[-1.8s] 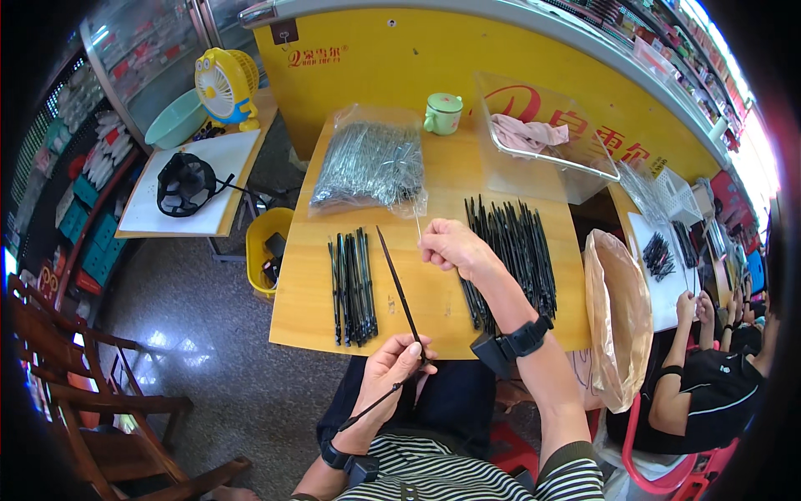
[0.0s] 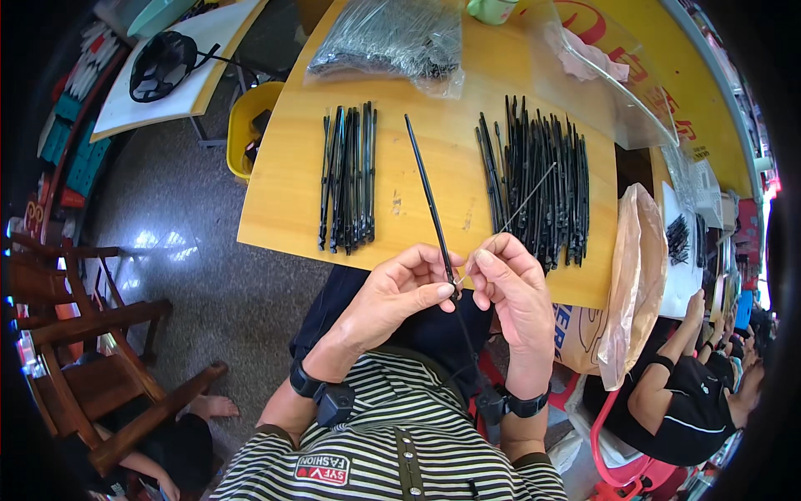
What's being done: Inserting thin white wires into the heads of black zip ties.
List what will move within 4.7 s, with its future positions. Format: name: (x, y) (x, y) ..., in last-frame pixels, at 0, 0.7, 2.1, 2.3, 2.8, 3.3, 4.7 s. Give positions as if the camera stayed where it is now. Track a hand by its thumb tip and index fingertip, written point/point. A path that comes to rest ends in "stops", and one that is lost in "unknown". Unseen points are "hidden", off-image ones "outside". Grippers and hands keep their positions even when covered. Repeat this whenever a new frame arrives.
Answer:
black hinged plastic tie: (437, 225) (432, 213) (413, 215) (419, 212) (442, 212) (469, 218) (467, 213)
thin white wire: (507, 225) (490, 221) (526, 232) (526, 233) (534, 233) (529, 222) (519, 213)
left hand: (448, 287)/(455, 265) (446, 286)/(456, 253) (443, 266)/(446, 264) (440, 266)/(444, 266) (453, 266)/(454, 267) (466, 260)/(459, 257) (461, 256)/(463, 253)
right hand: (490, 252)/(486, 256) (478, 249)/(475, 258) (551, 240)/(513, 232) (532, 242)/(505, 231) (510, 246)/(494, 236) (508, 241)/(500, 234) (492, 240)/(495, 236)

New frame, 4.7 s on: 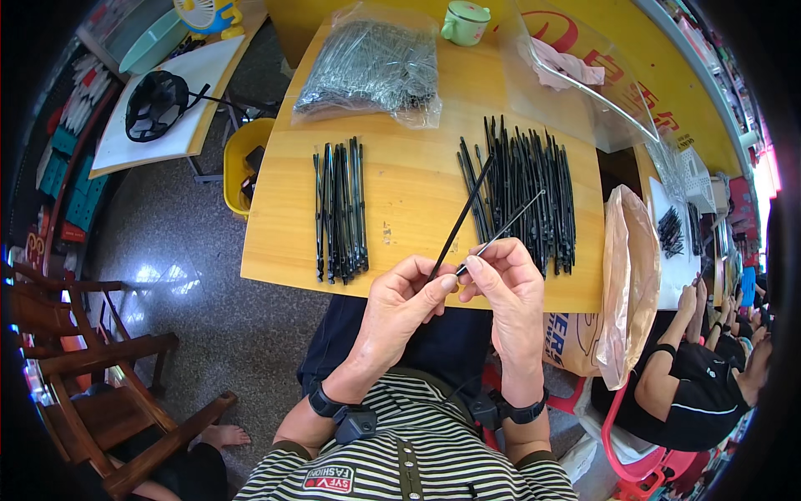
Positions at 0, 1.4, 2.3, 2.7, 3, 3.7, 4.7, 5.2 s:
black hinged plastic tie: (452, 237) (309, 208) hidden hidden hidden hidden hidden hidden
black hinged plastic tie: hidden hidden (484, 209) (492, 211) (479, 213) (459, 226) (406, 203) (420, 204)
left hand: (450, 278)/(452, 274) (307, 242)/(297, 217) (332, 235)/(312, 208) (315, 225)/(312, 202) (323, 234)/(319, 211) (432, 278)/(443, 265) (421, 264)/(425, 235) (435, 259)/(436, 248)
right hand: (477, 260)/(480, 256) (481, 254)/(491, 248) (481, 244)/(492, 249) (492, 243)/(498, 250) (475, 251)/(480, 257) (462, 269)/(463, 271) (436, 239)/(441, 239) (426, 127)/(439, 136)

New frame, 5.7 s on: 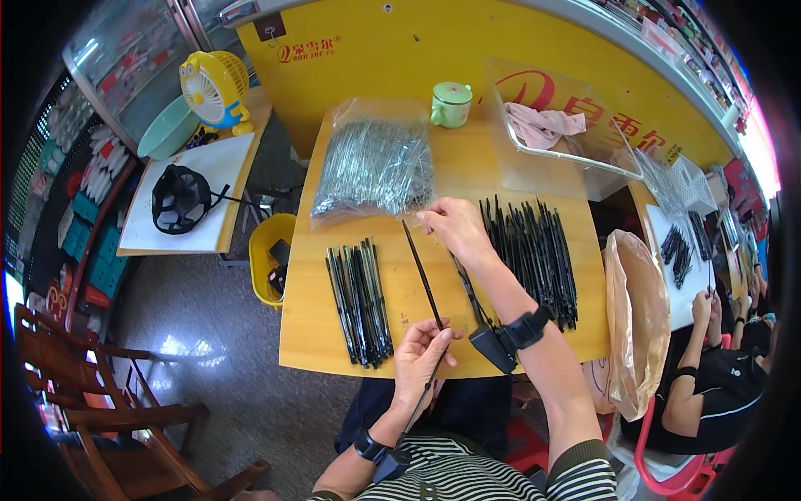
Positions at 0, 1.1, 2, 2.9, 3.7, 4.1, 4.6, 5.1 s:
black hinged plastic tie: (427, 287) (444, 311) (463, 320) (458, 319) (450, 317) (448, 319) (433, 321) (419, 330)
thin white wire: (417, 210) (509, 308) (513, 314) (497, 324) (494, 322) (503, 320) (514, 331) (513, 323)
left hand: (446, 332)/(446, 323) (448, 352)/(449, 337) (464, 375)/(465, 349) (463, 379)/(466, 354) (460, 378)/(463, 354) (459, 378)/(462, 357) (452, 366)/(456, 347) (447, 359)/(454, 355)
right hand: (421, 216)/(431, 224) (487, 328)/(483, 328) (500, 333)/(498, 337) (494, 336)/(492, 344) (491, 335)/(490, 343) (497, 333)/(496, 338) (504, 342)/(499, 340) (523, 326)/(506, 316)

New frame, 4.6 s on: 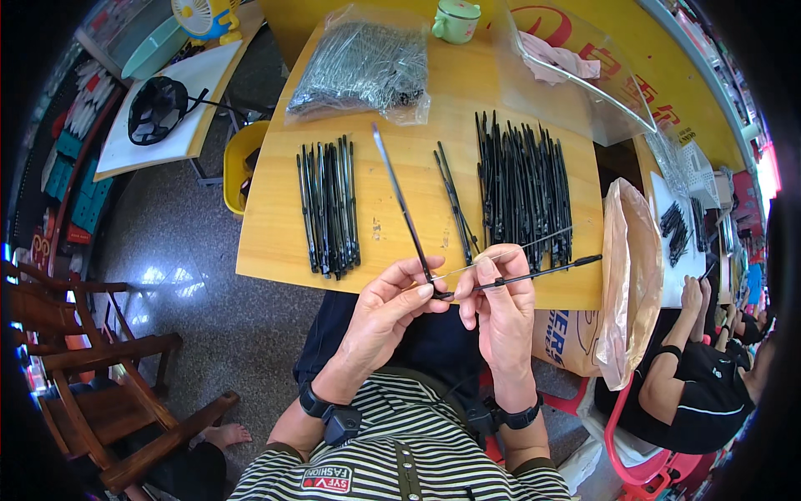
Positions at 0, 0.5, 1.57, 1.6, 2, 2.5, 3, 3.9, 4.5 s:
black hinged plastic tie: (411, 228) (393, 237) (452, 231) (452, 231) (471, 233) (431, 223) (299, 206) hidden hidden
thin white wire: (504, 252) (504, 242) (504, 233) (505, 235) (500, 229) (453, 223) hidden hidden hidden
black hinged plastic tie: hidden hidden hidden hidden hidden hidden hidden (493, 259) (485, 318)
left hand: (427, 285)/(434, 265) (422, 277)/(431, 274) (448, 276)/(446, 275) (448, 276)/(445, 274) (457, 275)/(460, 273) (423, 266)/(429, 256) (299, 243)/(291, 220) (455, 279)/(465, 275) (473, 279)/(481, 283)
right hand: (490, 263)/(486, 261) (516, 246)/(496, 234) (493, 255)/(481, 247) (492, 256)/(481, 248) (481, 259)/(482, 254) (455, 251)/(462, 243) (472, 240)/(485, 234) (520, 217)/(516, 230) (516, 270)/(508, 280)

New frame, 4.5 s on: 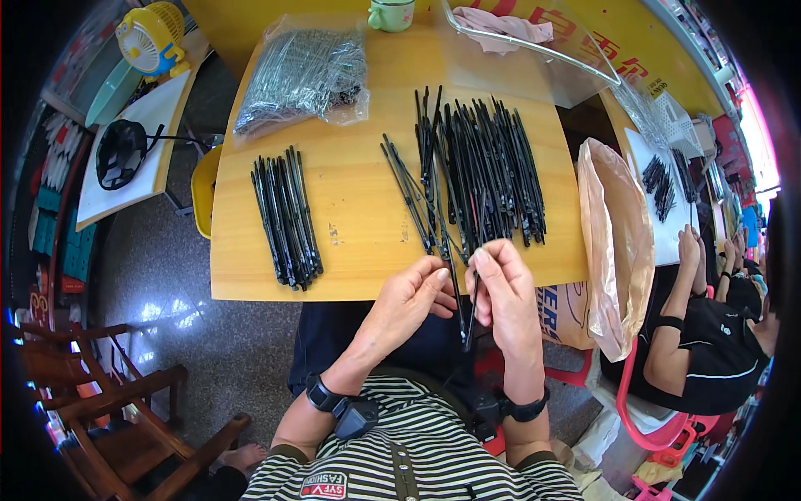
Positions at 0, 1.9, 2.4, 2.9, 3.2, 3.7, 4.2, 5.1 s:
black hinged plastic tie: (461, 307) (362, 215) (370, 216) (370, 215) (375, 216) (387, 221) (397, 241) (386, 237)
thin white wire: hidden hidden hidden (349, 121) (363, 155) (443, 210) (470, 232) (475, 245)
left hand: (443, 268)/(454, 270) (379, 263)/(398, 246) (383, 265)/(401, 251) (382, 263)/(402, 249) (389, 270)/(404, 243) (397, 285)/(402, 253) (408, 313)/(418, 274) (403, 309)/(412, 273)
right hand: (484, 253)/(478, 264) (366, 113)/(373, 119) (367, 111)/(377, 124) (355, 122)/(367, 136) (367, 151)/(375, 161) (430, 219)/(429, 218) (447, 266)/(447, 267) (451, 265)/(450, 267)

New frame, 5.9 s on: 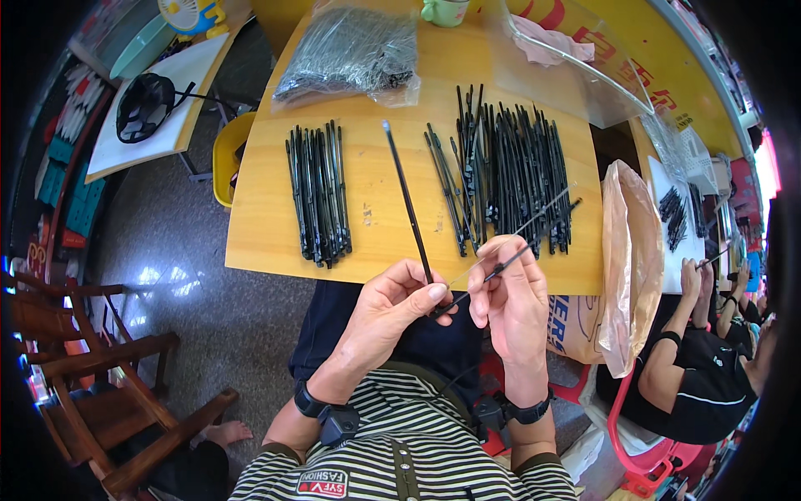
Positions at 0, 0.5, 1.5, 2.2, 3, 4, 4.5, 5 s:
black hinged plastic tie: (416, 234) (419, 235) (459, 224) (459, 227) (279, 194) hidden hidden hidden
thin white wire: (516, 233) (515, 241) (502, 224) (494, 226) (279, 194) hidden hidden hidden
black hinged plastic tie: hidden hidden hidden hidden hidden (471, 204) (479, 233) (484, 233)
left hand: (438, 288)/(440, 285) (435, 284)/(437, 284) (457, 273)/(458, 272) (452, 273)/(455, 268) (283, 227)/(282, 208) (301, 216)/(291, 191) (465, 281)/(477, 273) (470, 282)/(481, 277)
right hand: (514, 248)/(487, 251) (514, 246)/(487, 245) (485, 254)/(477, 258) (472, 255)/(474, 262) (467, 251)/(468, 251) (479, 248)/(490, 244) (493, 253)/(498, 255) (477, 291)/(482, 292)

